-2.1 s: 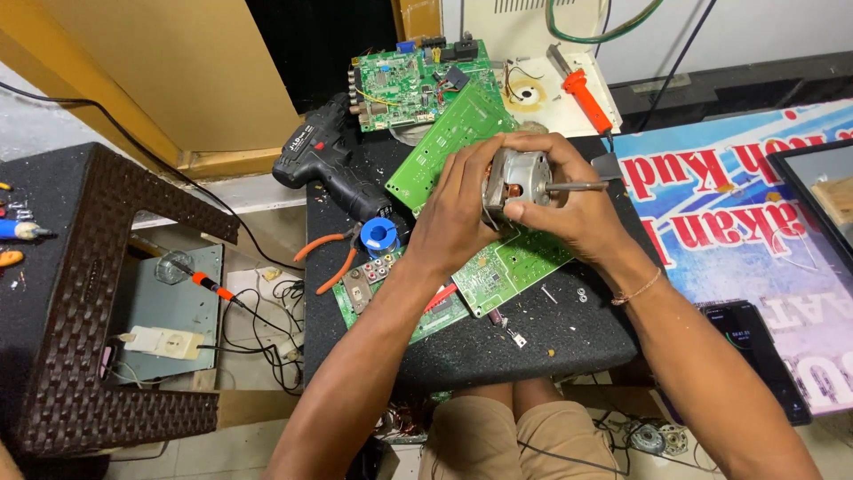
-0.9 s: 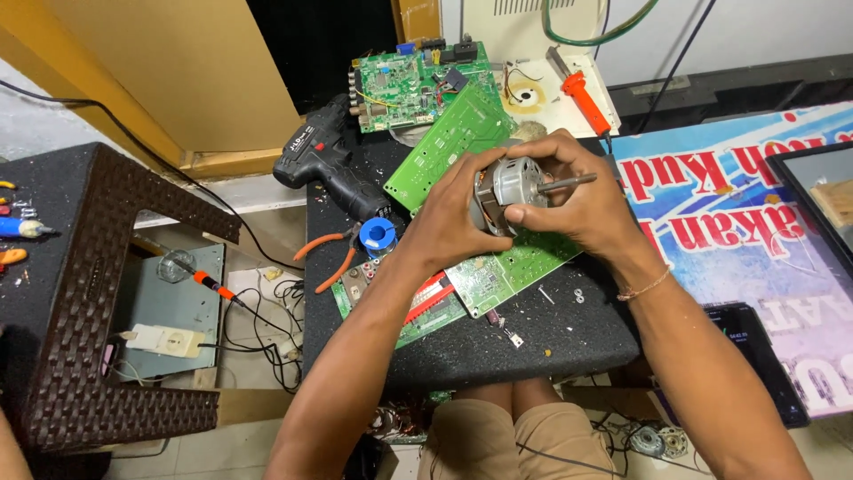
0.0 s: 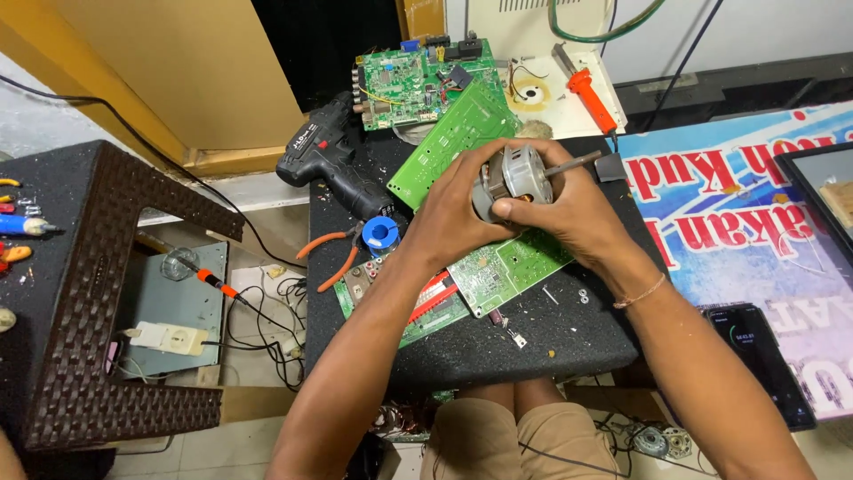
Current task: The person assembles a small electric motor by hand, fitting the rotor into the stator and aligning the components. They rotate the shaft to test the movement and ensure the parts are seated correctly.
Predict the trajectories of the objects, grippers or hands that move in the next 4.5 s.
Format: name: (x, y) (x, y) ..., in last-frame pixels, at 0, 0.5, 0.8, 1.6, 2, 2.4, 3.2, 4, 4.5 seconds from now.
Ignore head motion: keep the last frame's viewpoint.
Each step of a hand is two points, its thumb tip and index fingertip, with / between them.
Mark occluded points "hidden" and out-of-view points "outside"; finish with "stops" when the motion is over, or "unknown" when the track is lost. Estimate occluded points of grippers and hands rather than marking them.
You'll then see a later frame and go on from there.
small silver electric motor with shaft: (514, 183) (516, 177) (516, 177) (519, 178) (517, 179) (516, 182) (515, 180) (520, 177) (528, 172)
left hand: (518, 230)/(505, 142) (521, 223)/(502, 133) (520, 225)/(501, 130) (525, 227)/(504, 132) (526, 238)/(505, 134) (521, 241)/(503, 137) (513, 245)/(501, 141) (494, 181)/(495, 155) (515, 187)/(508, 178)
right hand: (496, 210)/(514, 143) (497, 196)/(526, 131) (496, 196)/(528, 133) (501, 194)/(528, 131) (502, 202)/(525, 130) (505, 206)/(523, 136) (500, 204)/(520, 137) (521, 199)/(527, 132) (527, 188)/(538, 127)

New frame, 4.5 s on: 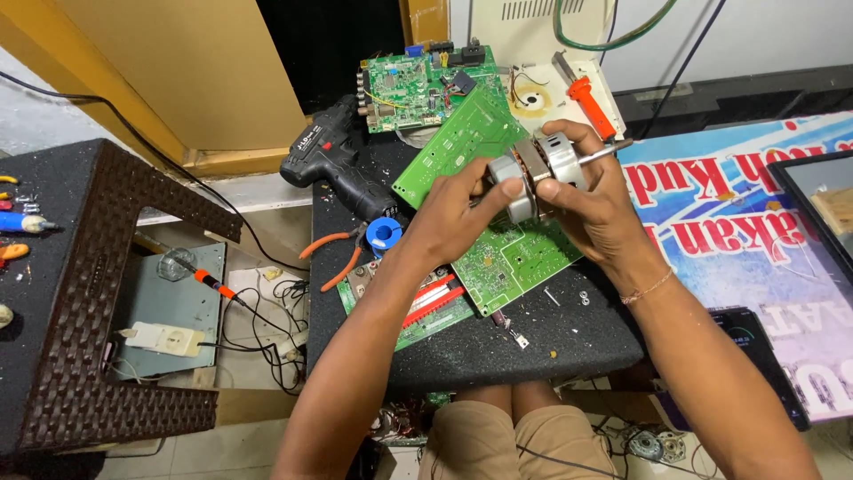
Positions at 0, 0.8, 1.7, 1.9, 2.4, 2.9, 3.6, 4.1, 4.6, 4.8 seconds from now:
small silver electric motor with shaft: (534, 175) (530, 178) (528, 177) (527, 179) (527, 178) (526, 178) (523, 181) (520, 183) stops
left hand: (523, 189)/(513, 181) (506, 158)/(508, 208) (537, 241)/(504, 165) (535, 241)/(508, 169) (531, 234)/(506, 160) (533, 234)/(504, 160) (535, 236)/(499, 163) (539, 232)/(498, 164) (529, 237)/(504, 151) (527, 238)/(501, 154)
right hand: (534, 190)/(544, 131) (529, 199)/(538, 136) (523, 195)/(539, 131) (523, 196)/(539, 131) (523, 200)/(542, 132) (525, 198)/(542, 132) (519, 201)/(536, 135) (516, 201)/(535, 134) (514, 208)/(531, 142) (511, 206)/(527, 143)

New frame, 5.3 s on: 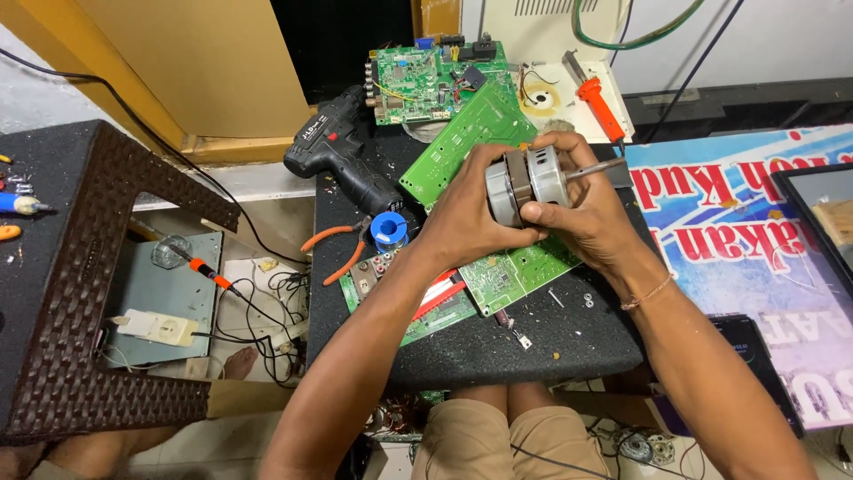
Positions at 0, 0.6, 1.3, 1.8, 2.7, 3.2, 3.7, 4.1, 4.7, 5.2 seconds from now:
left hand: (537, 238)/(514, 153) (532, 238)/(511, 153) (527, 237)/(511, 155) (536, 232)/(513, 156) (542, 236)/(516, 156) (540, 233)/(516, 156) (541, 232)/(509, 156) (537, 226)/(501, 152) (544, 223)/(508, 147) (551, 232)/(512, 133)
right hand: (521, 207)/(538, 142) (523, 206)/(535, 140) (525, 211)/(537, 146) (540, 180)/(524, 139) (540, 179)/(527, 131) (538, 176)/(527, 135) (557, 161)/(536, 134) (551, 166)/(522, 151) (567, 151)/(535, 139) (570, 144)/(538, 141)

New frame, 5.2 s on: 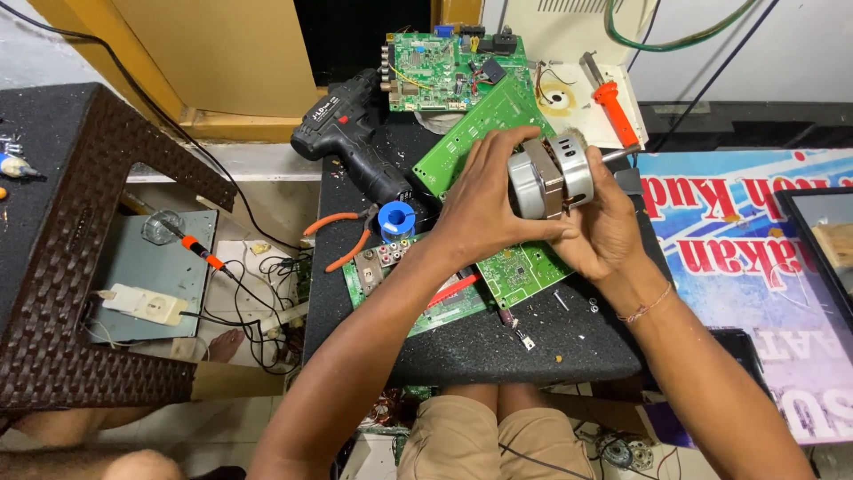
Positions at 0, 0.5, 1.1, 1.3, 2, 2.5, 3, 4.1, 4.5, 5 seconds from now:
small silver electric motor with shaft: (548, 176) (561, 174) (560, 176) (561, 177) (549, 180) (545, 179) (541, 176) (538, 163) (561, 164) (561, 158)
left hand: (567, 235)/(536, 131) (575, 238)/(552, 127) (564, 225)/(553, 130) (562, 224)/(554, 131) (560, 206)/(544, 147) (551, 204)/(535, 150) (546, 193)/(530, 144) (507, 127)/(550, 140) (508, 144)/(555, 157) (573, 206)/(544, 101)
right hand: (592, 147)/(558, 141) (612, 136)/(559, 147) (598, 144)/(552, 149) (594, 143)/(550, 149) (581, 153)/(547, 148) (574, 159)/(543, 154) (595, 142)/(541, 158) (504, 218)/(584, 118) (544, 207)/(605, 135) (551, 203)/(604, 137)

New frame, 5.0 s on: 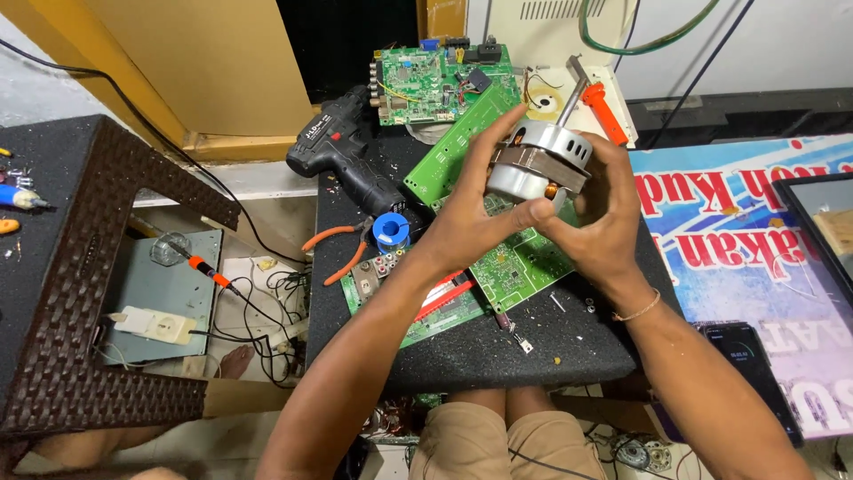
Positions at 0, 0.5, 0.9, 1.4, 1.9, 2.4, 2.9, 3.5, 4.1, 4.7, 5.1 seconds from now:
small silver electric motor with shaft: (540, 164) (534, 169) (535, 170) (538, 170) (538, 183) (540, 196) (550, 211) (541, 223) (540, 221) (561, 202) (561, 200)
left hand: (549, 210)/(519, 110) (545, 205)/(530, 116) (547, 208)/(529, 124) (549, 216)/(522, 129) (562, 224)/(532, 137) (565, 238)/(533, 157) (568, 285)/(555, 162) (545, 280)/(560, 182) (548, 280)/(565, 180) (550, 190)/(519, 156) (559, 195)/(565, 154)
right hand: (534, 207)/(582, 140) (537, 205)/(570, 136) (550, 204)/(561, 135) (581, 189)/(563, 131) (595, 180)/(553, 130) (598, 173)/(537, 153) (600, 156)/(533, 168) (579, 170)/(526, 174) (571, 170)/(530, 164) (594, 167)/(563, 127) (594, 177)/(573, 123)

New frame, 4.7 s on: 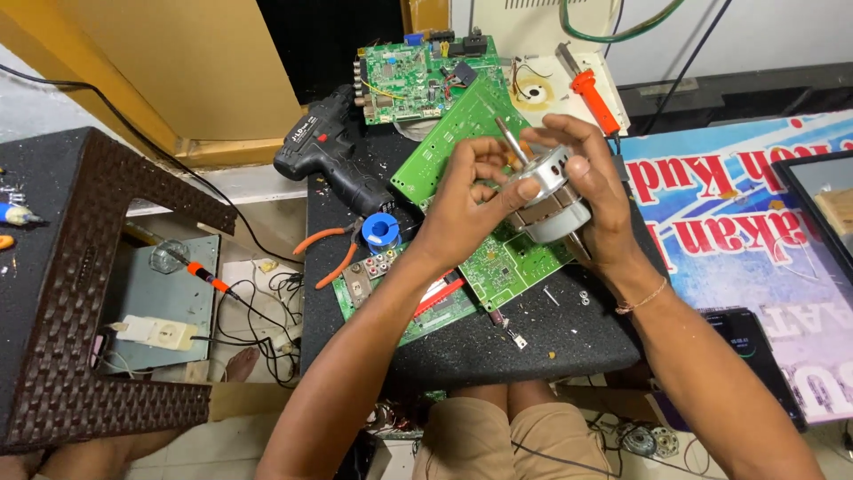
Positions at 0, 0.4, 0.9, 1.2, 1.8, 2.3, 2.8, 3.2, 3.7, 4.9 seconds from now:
small silver electric motor with shaft: (546, 196) (545, 194) (551, 194) (550, 193) (537, 183) (539, 187) (550, 192) (551, 187) (564, 178) (549, 184)
left hand: (534, 185)/(503, 150) (543, 190)/(548, 146) (550, 185)/(539, 149) (551, 185)/(539, 150) (533, 173)/(523, 143) (548, 183)/(520, 151) (567, 212)/(529, 166) (557, 201)/(534, 158) (572, 226)/(546, 139) (551, 207)/(535, 154)
right hand: (575, 160)/(546, 119) (576, 170)/(555, 114) (570, 184)/(569, 108) (563, 190)/(571, 111) (568, 172)/(551, 116) (589, 159)/(534, 128) (609, 151)/(546, 141) (603, 141)/(556, 138) (615, 125)/(563, 125) (605, 140)/(562, 136)

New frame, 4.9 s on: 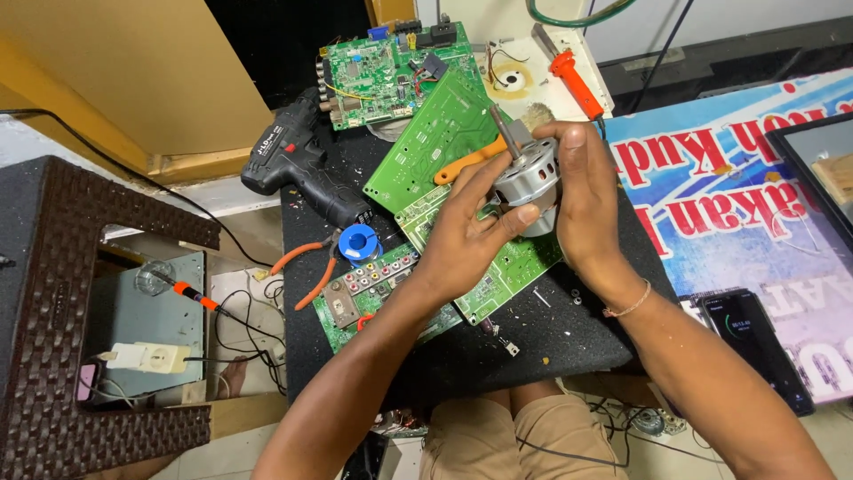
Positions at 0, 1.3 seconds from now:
left hand: (533, 211)/(512, 152) (554, 238)/(517, 163)

